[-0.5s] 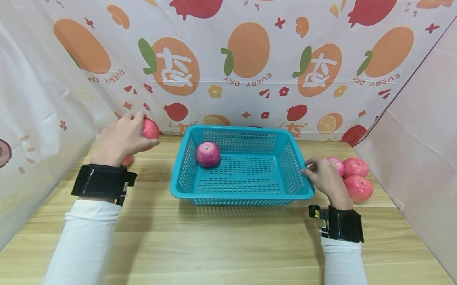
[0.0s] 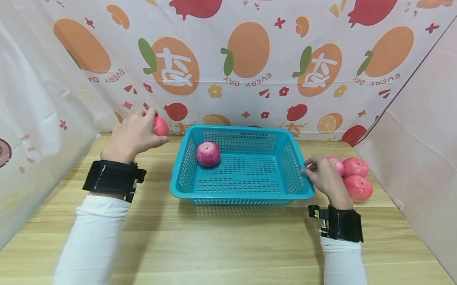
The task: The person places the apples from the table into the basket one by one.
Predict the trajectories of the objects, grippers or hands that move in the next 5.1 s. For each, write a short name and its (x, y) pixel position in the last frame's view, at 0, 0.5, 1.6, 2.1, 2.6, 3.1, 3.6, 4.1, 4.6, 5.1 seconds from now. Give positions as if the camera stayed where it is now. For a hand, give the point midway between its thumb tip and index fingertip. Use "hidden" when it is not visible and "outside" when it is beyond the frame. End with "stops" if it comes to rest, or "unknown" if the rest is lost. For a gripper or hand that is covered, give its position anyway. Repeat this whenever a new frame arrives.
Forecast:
pinkish-red apple: (155, 131) (164, 128) (185, 126) (193, 125) (201, 127) (208, 129) (215, 133) (221, 135) (226, 137) (230, 139)
left hand: (148, 127) (158, 125) (179, 122) (188, 124) (196, 125) (204, 128) (211, 132) (218, 135) (222, 136) (225, 140)

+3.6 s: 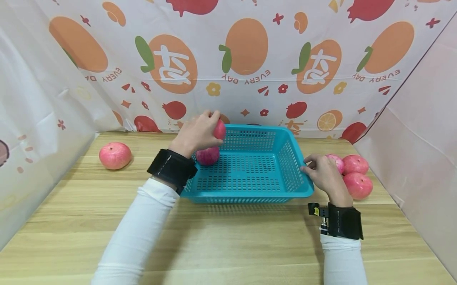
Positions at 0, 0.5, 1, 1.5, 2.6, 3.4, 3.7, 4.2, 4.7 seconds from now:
pinkish-red apple: (214, 131) (220, 133) (225, 135) (229, 137) (232, 140) (233, 144) (233, 145) (233, 147) (233, 149)
left hand: (210, 131) (216, 133) (221, 134) (224, 138) (227, 139) (227, 142) (227, 144) stops

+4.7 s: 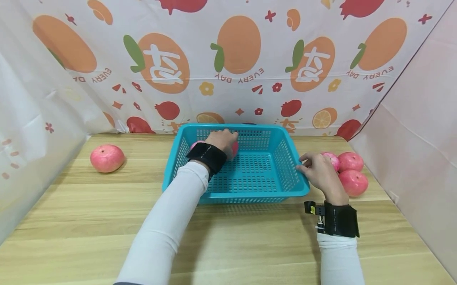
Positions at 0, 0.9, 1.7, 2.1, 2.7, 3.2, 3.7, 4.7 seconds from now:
left hand: (222, 147) (220, 152) (226, 146) (225, 137) (212, 132) (203, 128) (192, 124) (171, 123)

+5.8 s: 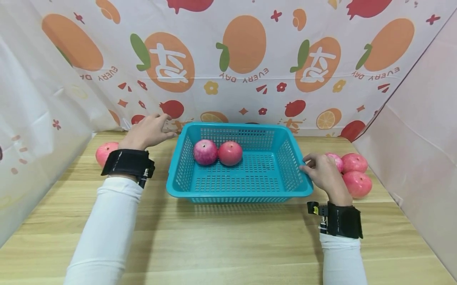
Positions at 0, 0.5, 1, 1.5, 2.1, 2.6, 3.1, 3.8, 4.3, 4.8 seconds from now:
pinkish-red apple: (111, 155) (111, 155) (111, 155) (111, 155) (111, 155) (111, 155) (113, 155) (113, 155) (114, 155) (118, 145)
left hand: (160, 127) (150, 132) (142, 136) (135, 139) (127, 143) (122, 146) (113, 150) (110, 151) (112, 150) (115, 141)

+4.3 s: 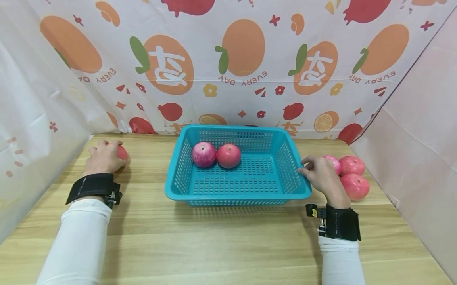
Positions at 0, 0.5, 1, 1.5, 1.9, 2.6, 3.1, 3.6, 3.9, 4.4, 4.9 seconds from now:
pinkish-red apple: (112, 157) (116, 147) (123, 140) (130, 135) (138, 130) (145, 124) (156, 123) (164, 122) (168, 122) (177, 123) (183, 124)
left hand: (109, 152) (113, 143) (120, 137) (126, 133) (133, 127) (142, 122) (152, 121) (161, 123) (165, 123) (173, 122) (179, 124)

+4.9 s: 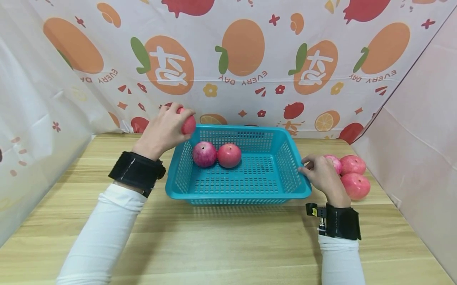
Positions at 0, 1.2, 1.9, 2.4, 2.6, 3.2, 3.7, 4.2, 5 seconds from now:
pinkish-red apple: (183, 124) (200, 123) (211, 125) (219, 127) (222, 128) (230, 132) (235, 134) (243, 136) (251, 141)
left hand: (179, 124) (198, 126) (208, 128) (216, 130) (219, 133) (228, 137) (232, 139) (240, 142) (248, 145)

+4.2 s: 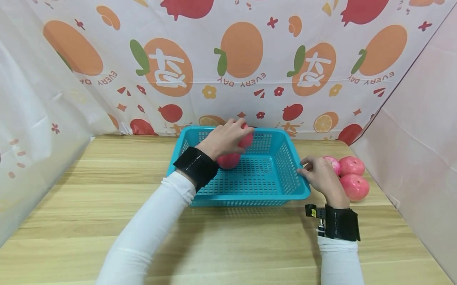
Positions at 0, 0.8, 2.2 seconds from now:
pinkish-red apple: (242, 138) (250, 142) (254, 149)
left hand: (239, 143) (247, 147) (251, 155)

